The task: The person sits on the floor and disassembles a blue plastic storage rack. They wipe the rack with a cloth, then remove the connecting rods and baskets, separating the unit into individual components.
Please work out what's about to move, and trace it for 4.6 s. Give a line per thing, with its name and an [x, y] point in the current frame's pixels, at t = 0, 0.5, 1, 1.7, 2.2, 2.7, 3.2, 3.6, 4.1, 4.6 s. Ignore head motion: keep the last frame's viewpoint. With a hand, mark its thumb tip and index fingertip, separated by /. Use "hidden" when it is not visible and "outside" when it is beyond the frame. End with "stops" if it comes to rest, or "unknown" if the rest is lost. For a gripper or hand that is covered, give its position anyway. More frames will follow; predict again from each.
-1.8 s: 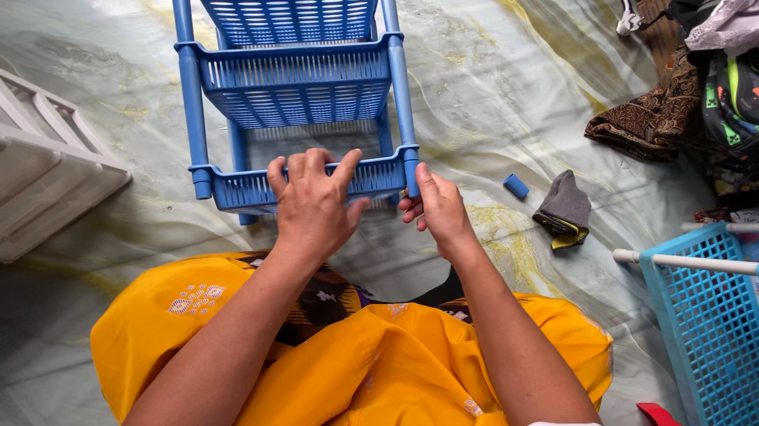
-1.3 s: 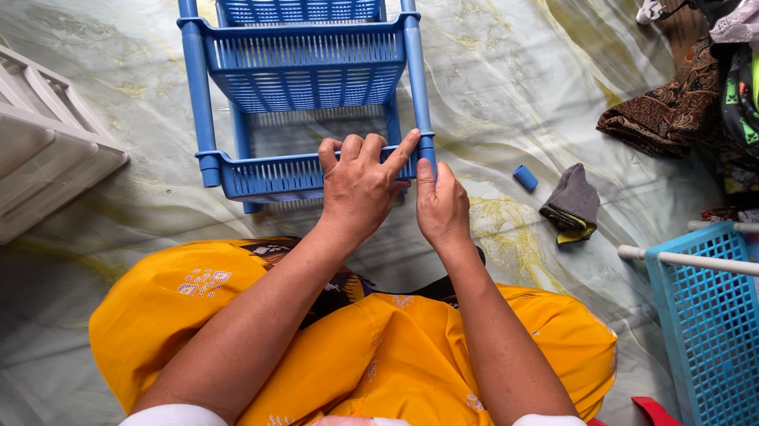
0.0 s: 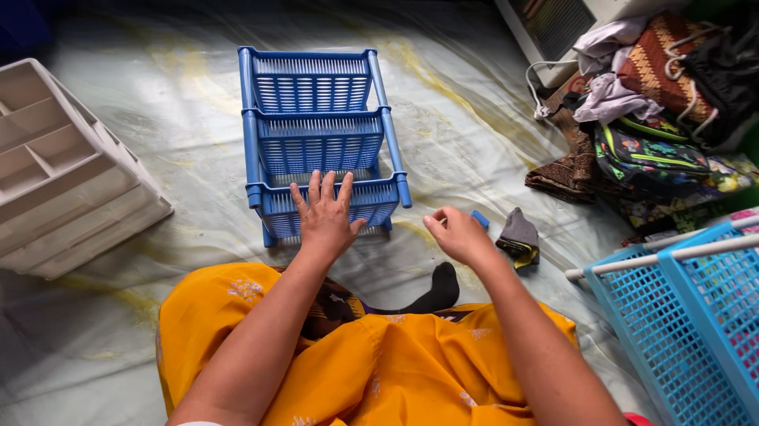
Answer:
blue plastic tiered rack: [315, 115] [307, 89] [303, 58] [288, 68] [278, 63] [279, 67] [282, 78] [278, 78] [289, 76] [285, 69]
blue basket with four rods: [328, 204] [321, 177] [317, 144] [294, 146] [291, 149] [303, 153] [301, 166] [298, 170] [299, 158] [296, 156]
small blue plastic cap: [480, 219] [480, 219] [480, 219] [501, 206] [427, 172] [430, 163] stops
small blue plastic cap: [406, 199] [397, 170] [388, 138] [354, 141] [359, 147] [373, 142] [374, 153] [372, 157] [453, 165] [447, 190]
left hand: [365, 223]/[349, 172] [359, 179]/[359, 143] [360, 192]/[361, 157] [293, 171]/[276, 132] [311, 167]/[296, 128] [336, 167]/[317, 135] [355, 163]/[346, 132] [353, 164]/[345, 134] [355, 167]/[348, 137] [350, 168]/[340, 134]
right hand: [425, 218]/[435, 221] [519, 208]/[532, 203] [481, 247]/[490, 224] [494, 224]/[505, 216] [433, 183]/[437, 176] [394, 144]/[392, 162] [366, 148]/[376, 163] [365, 154]/[377, 167] [447, 168]/[452, 165] [442, 195]/[453, 195]

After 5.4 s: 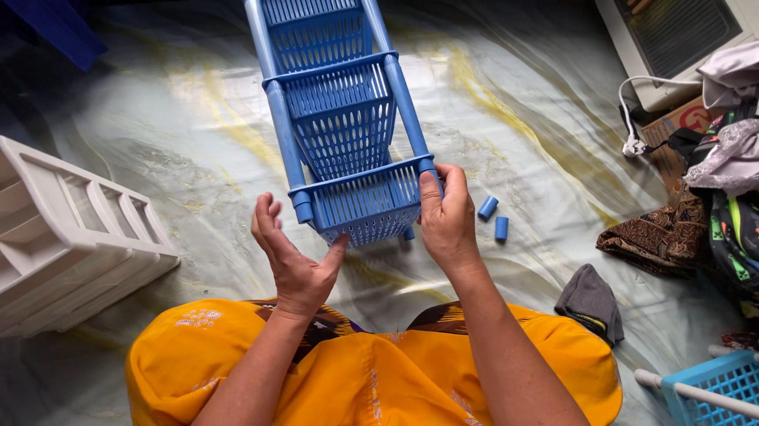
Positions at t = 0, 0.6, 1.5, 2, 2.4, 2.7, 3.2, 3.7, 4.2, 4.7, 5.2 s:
blue plastic tiered rack: [332, 80] [293, 89] [288, 80] [306, 99] [293, 117] [291, 124] [292, 125] [296, 126] [296, 126] [295, 131] [304, 125]
blue basket with four rods: [365, 206] [342, 211] [325, 182] [375, 181] [384, 188] [370, 201] [320, 235] [318, 236] [318, 235] [316, 236] [314, 230]
small blue plastic cap: hidden [410, 194] [493, 192] [522, 220] [516, 220] stops
small blue plastic cap: hidden hidden [387, 172] [457, 158] [456, 139] [444, 150] [409, 204] [410, 207] [411, 206] [416, 217] [502, 225]
left hand: [344, 234]/[274, 195] [390, 228]/[372, 178] [383, 211]/[346, 150] [358, 207]/[309, 173] [352, 237]/[312, 210] [334, 251]/[275, 226] [390, 232]/[381, 182] [394, 225]/[393, 188] [394, 225]/[392, 187] [393, 227]/[392, 187] [395, 230]/[385, 190]
right hand: [424, 173]/[428, 172] [407, 192]/[416, 212] [495, 189]/[482, 187] [517, 223]/[525, 221] [516, 209]/[523, 209] [470, 160]/[459, 169] [407, 207]/[415, 210] [407, 200]/[414, 213] [406, 200]/[412, 215] [412, 215]/[417, 232] [499, 231]/[513, 229]

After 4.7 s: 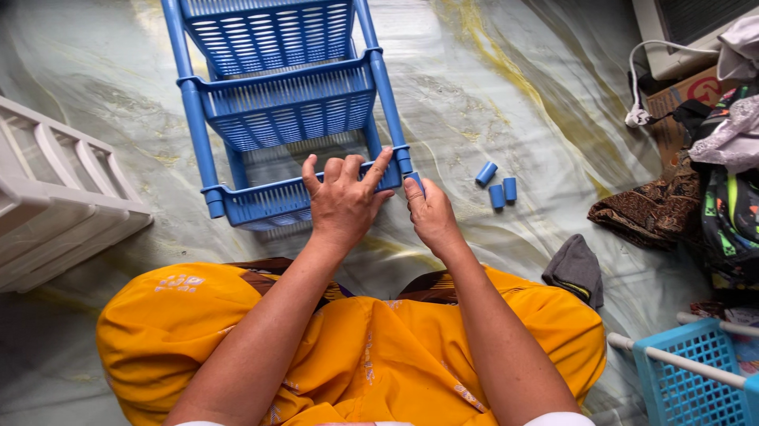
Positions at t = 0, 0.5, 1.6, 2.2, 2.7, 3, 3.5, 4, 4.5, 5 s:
blue plastic tiered rack: [281, 73] [292, 68] [278, 78] [275, 82] [254, 96] [252, 108] [250, 118] [247, 122] [243, 129] [243, 119]
blue basket with four rods: [304, 198] [301, 191] [317, 209] [386, 187] [392, 149] [395, 149] [393, 149] [396, 155] [392, 169] [394, 154]
small blue plastic cap: [414, 182] [503, 196] [497, 205] stops
left hand: [388, 192]/[390, 148] [390, 196]/[383, 151] [369, 217]/[381, 175] [232, 162]/[208, 155] [273, 169]/[241, 157] [263, 167]/[245, 164] [223, 155]/[255, 164] [219, 157]/[250, 156] [202, 154]/[232, 149] [215, 163]/[228, 175]
right hand: [410, 180]/[413, 199] [498, 201]/[513, 200] [408, 171]/[416, 163] [355, 212]/[373, 187] [359, 231]/[355, 192] [350, 240]/[351, 201] [359, 229]/[370, 206] [296, 220]/[322, 210] [288, 228]/[301, 206] [319, 186]/[330, 155]

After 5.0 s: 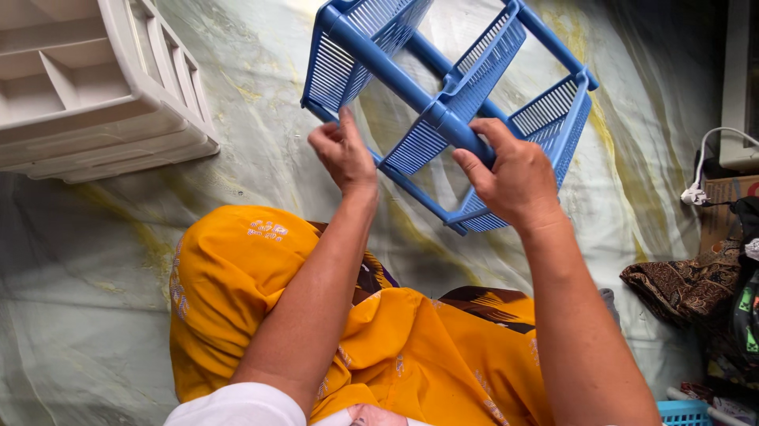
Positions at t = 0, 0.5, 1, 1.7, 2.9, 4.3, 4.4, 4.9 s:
blue plastic tiered rack: [409, 71] [428, 72] [436, 66] [446, 67] [463, 67] [409, 88] stops
blue basket with four rods: [540, 148] [542, 179] [599, 149] [606, 154] [597, 172] [547, 142] stops
left hand: [343, 104]/[338, 120] [393, 125]/[398, 139] [426, 121]/[436, 117] [478, 173]/[465, 132] [489, 162]/[468, 98] [429, 200]/[445, 163] [431, 198]/[439, 165] [425, 194]/[434, 161]
right hand: [452, 155]/[471, 131] [537, 109]/[569, 68] [484, 165]/[508, 144] [487, 182]/[510, 153] [542, 157]/[555, 121] [431, 204]/[454, 181] [433, 202]/[454, 175] [445, 205]/[456, 175]

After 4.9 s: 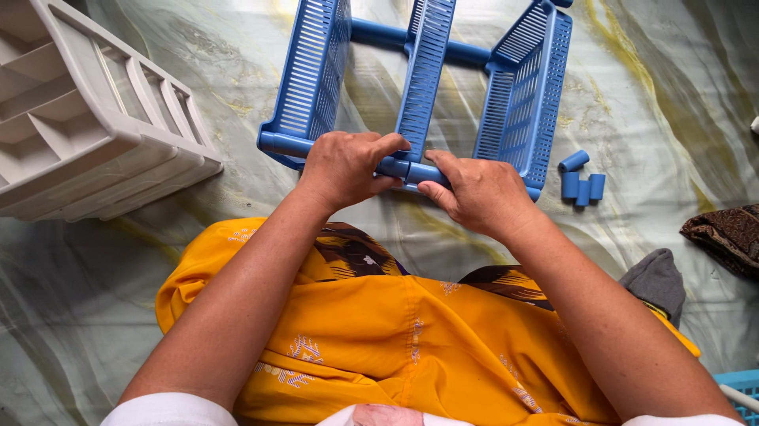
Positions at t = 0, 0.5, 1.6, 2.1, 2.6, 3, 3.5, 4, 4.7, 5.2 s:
blue plastic tiered rack: [365, 77] [360, 53] [348, 63] [351, 47] [384, 60] [358, 67] [356, 63] [352, 66] [325, 10] [327, 5]
blue basket with four rods: [524, 101] [532, 131] [558, 138] [561, 126] [537, 176] [523, 125] [525, 112] [536, 114] [537, 124] [464, 113]
left hand: [401, 182]/[402, 147] [391, 140]/[349, 94] [426, 173]/[396, 131] [415, 145]/[364, 115] [389, 165]/[382, 168] [390, 149]/[378, 156] [394, 181]/[401, 146] [375, 156]/[396, 137] [356, 109]/[342, 69] [382, 141]/[366, 97]
right hand: [423, 189]/[431, 156] [532, 103]/[531, 66] [450, 182]/[444, 133] [447, 155]/[444, 98] [538, 41]/outside [470, 139]/[486, 99] [424, 188]/[446, 186] [440, 187]/[465, 180] [573, 137]/[586, 147] [499, 174]/[508, 178]

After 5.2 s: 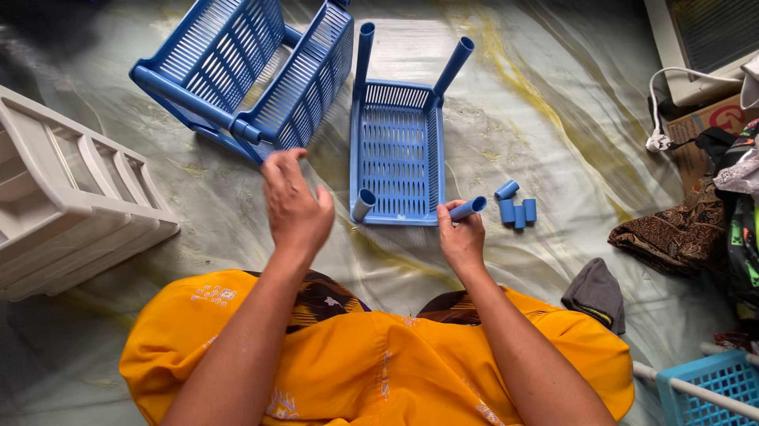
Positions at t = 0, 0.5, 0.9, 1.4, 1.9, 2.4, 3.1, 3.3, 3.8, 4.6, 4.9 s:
blue plastic tiered rack: [251, 77] [251, 77] [238, 78] [264, 105] [254, 121] [287, 143] [332, 177] [337, 174] [333, 170] [364, 168] [342, 189]
blue basket with four rods: [397, 156] [402, 141] [420, 137] [412, 130] [425, 109] [343, 130] stops
left hand: [321, 192]/[299, 154] [332, 199]/[310, 166] [219, 119]/[221, 125] [312, 175]/[305, 175] [340, 204]/[324, 201] [328, 243]/[322, 238] [336, 266]/[298, 237] [325, 258]/[295, 210] [301, 211]/[300, 185] [296, 222]/[297, 191] [333, 225]/[308, 169]
right hand: [438, 207]/[448, 210] [446, 201]/[446, 206] [448, 193]/[456, 194] [377, 221]/[383, 205] [387, 178]/[399, 144] [322, 216]/[332, 196] [363, 247]/[385, 230] [365, 242]/[386, 223] [349, 266]/[366, 242] [361, 124]/[371, 94] [361, 201]/[368, 179]

